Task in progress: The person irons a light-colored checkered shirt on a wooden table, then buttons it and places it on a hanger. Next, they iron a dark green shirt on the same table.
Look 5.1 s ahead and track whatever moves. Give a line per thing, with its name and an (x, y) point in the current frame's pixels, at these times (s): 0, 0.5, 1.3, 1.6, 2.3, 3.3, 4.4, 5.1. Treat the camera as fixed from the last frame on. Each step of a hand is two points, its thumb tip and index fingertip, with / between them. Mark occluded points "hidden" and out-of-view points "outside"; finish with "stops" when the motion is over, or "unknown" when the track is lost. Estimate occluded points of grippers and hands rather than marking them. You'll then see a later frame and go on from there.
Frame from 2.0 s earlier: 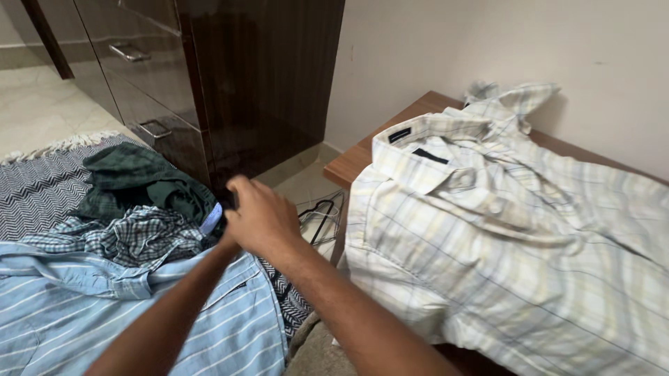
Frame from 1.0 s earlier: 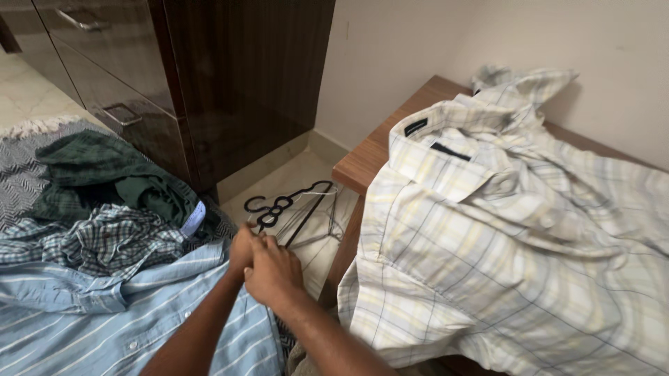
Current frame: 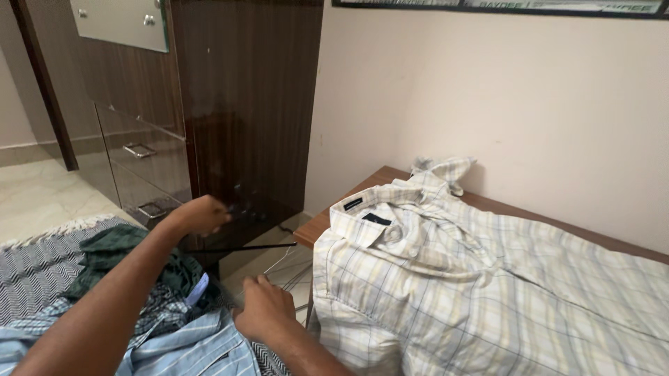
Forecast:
light checkered shirt: (491, 284) (491, 284) (491, 284) (491, 284) (491, 284) (524, 281) (524, 276) (540, 294)
black plastic hanger: (243, 225) (244, 224) (261, 233) (229, 166) (473, 107) (500, 172) (485, 134) (622, 258)
left hand: (228, 218)/(222, 222) (233, 223)/(229, 227) (254, 235)/(252, 243) (212, 174)/(210, 179) (413, 138)/(417, 141) (394, 166)/(390, 165) (420, 140)/(409, 149) (420, 142)/(412, 151)
right hand: (237, 311)/(247, 283) (242, 318)/(254, 290) (253, 307)/(261, 292) (238, 260)/(243, 255) (479, 127)/(470, 133) (438, 196)/(431, 201) (477, 150)/(467, 139) (462, 246)/(442, 241)

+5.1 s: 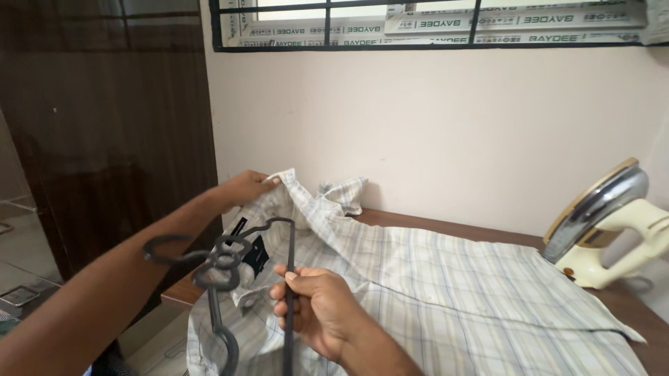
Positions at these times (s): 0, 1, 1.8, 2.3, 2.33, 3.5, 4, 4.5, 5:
light checkered shirt: (413, 298) (391, 306) (390, 311) (392, 312) (396, 312) (364, 292) stops
black plastic hanger: (240, 274) (261, 257) (260, 250) (267, 268) (266, 269) (216, 248) (221, 233) (223, 240) (241, 242)
left hand: (280, 182)/(280, 189) (228, 286)/(241, 268) (237, 287)/(248, 288) (219, 236)/(215, 247) (217, 241)/(210, 246) (202, 228)/(201, 236) (209, 213)/(221, 217) (211, 221)/(231, 228) (216, 231)/(225, 239)
right hand: (292, 273)/(280, 272) (300, 245)/(290, 243) (294, 240)/(287, 236) (271, 238)/(284, 258) (266, 240)/(278, 260) (239, 280)/(241, 256) (241, 249)/(251, 245) (349, 256)/(357, 241) (379, 260)/(388, 242)

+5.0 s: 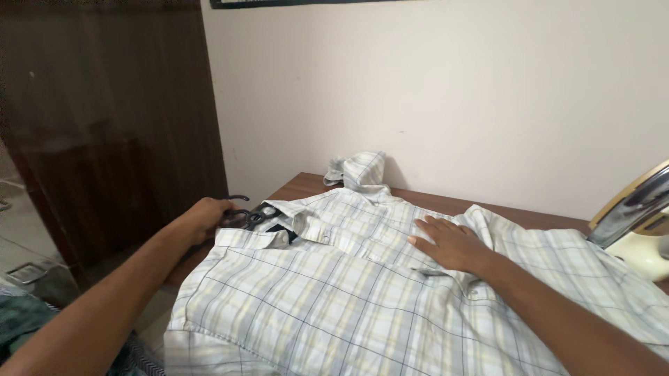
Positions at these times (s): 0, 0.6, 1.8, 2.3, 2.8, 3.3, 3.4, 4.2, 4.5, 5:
light checkered shirt: (392, 277) (388, 293) (428, 299) (427, 302) (414, 304) (422, 300) (424, 300) (416, 300) stops
left hand: (232, 205)/(242, 213) (258, 241)/(279, 215) (340, 255)/(347, 254) (353, 273)/(351, 274) (356, 280)/(354, 273) (361, 252)/(358, 250) (363, 253)/(363, 248) (361, 256)/(361, 236) (356, 257)/(359, 244) (356, 256)/(351, 251)
right hand: (412, 241)/(419, 221) (329, 259)/(321, 244) (453, 285)/(441, 256) (441, 274)/(435, 253) (364, 256)/(366, 257) (368, 241)/(365, 247) (369, 242)/(363, 246) (360, 255)/(363, 252) (357, 258)/(363, 255) (362, 255)/(368, 257)

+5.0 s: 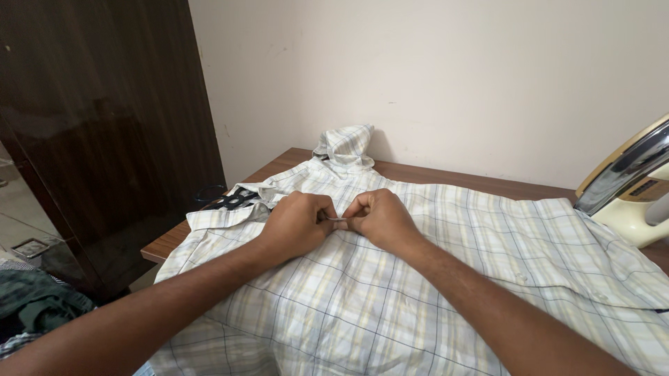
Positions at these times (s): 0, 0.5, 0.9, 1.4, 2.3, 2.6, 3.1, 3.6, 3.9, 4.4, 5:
light checkered shirt: (392, 269) (391, 270) (386, 260) (376, 255) (383, 255) (386, 256) (377, 253) stops
left hand: (336, 226)/(330, 221) (329, 231)/(334, 226) (261, 209)/(270, 204) (275, 224)/(273, 221) (278, 221)/(276, 224) (277, 212)/(277, 203) (273, 206)/(280, 186) (273, 207)/(272, 209) (269, 209)/(272, 213) (280, 216)/(271, 214) (273, 213)/(271, 216)
right hand: (342, 225)/(348, 226) (347, 235)/(345, 233) (327, 217)/(343, 222) (294, 208)/(296, 209) (296, 211)/(293, 209) (292, 205)/(289, 207) (289, 206)/(286, 208) (287, 207)/(289, 209) (292, 206)/(288, 208) stops

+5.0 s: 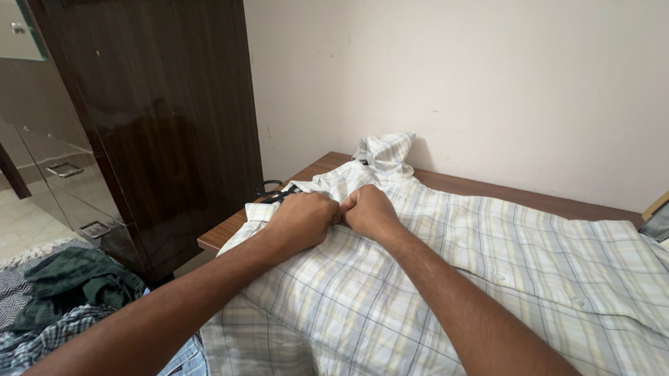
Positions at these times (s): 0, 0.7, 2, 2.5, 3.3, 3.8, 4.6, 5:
light checkered shirt: (431, 266) (430, 265) (422, 258) (426, 259) stops
black plastic hanger: (277, 195) (277, 195) (277, 195) (277, 195) hidden hidden (278, 199) (264, 184)
left hand: (328, 215)/(325, 218) (328, 219)/(324, 217) (305, 210)/(303, 205) (304, 199)/(297, 205) (296, 190)/(297, 198) (294, 194)/(291, 166) (253, 189)/(250, 191) (242, 160)/(248, 162)
right hand: (347, 213)/(342, 215) (338, 219)/(339, 213) (321, 196)/(320, 197) (326, 186)/(328, 191) (301, 191)/(301, 187) (302, 192)/(302, 187) (318, 204)/(318, 202) (308, 214)/(319, 192)

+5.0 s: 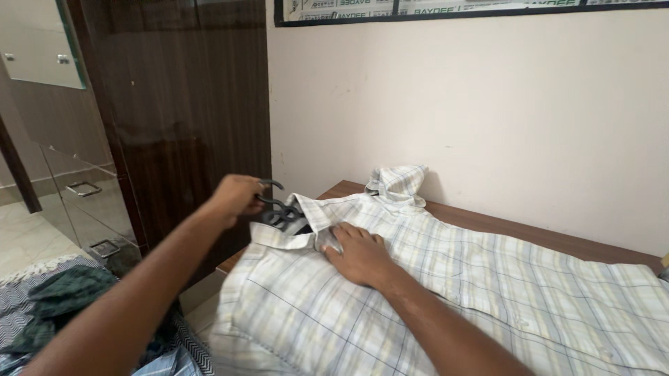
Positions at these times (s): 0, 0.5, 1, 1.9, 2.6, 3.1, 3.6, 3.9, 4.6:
light checkered shirt: (444, 292) (430, 295) (399, 282) (395, 118) (222, 183) (19, 254) (58, 330) (113, 313) outside
black plastic hanger: (282, 215) (288, 225) (288, 172) outside outside outside (34, 117) (80, 133) outside
left hand: (261, 190)/(266, 191) (267, 207)/(275, 214) (255, 136)/(266, 151) outside outside outside (16, 144)/(2, 161) (68, 151)/(90, 170) outside
right hand: (323, 246)/(334, 223) (331, 216)/(332, 195) (326, 160)/(342, 162) outside (298, 29)/outside (196, 200)/(192, 152) (192, 263)/(197, 215) (191, 272)/(197, 215) outside/(96, 356)

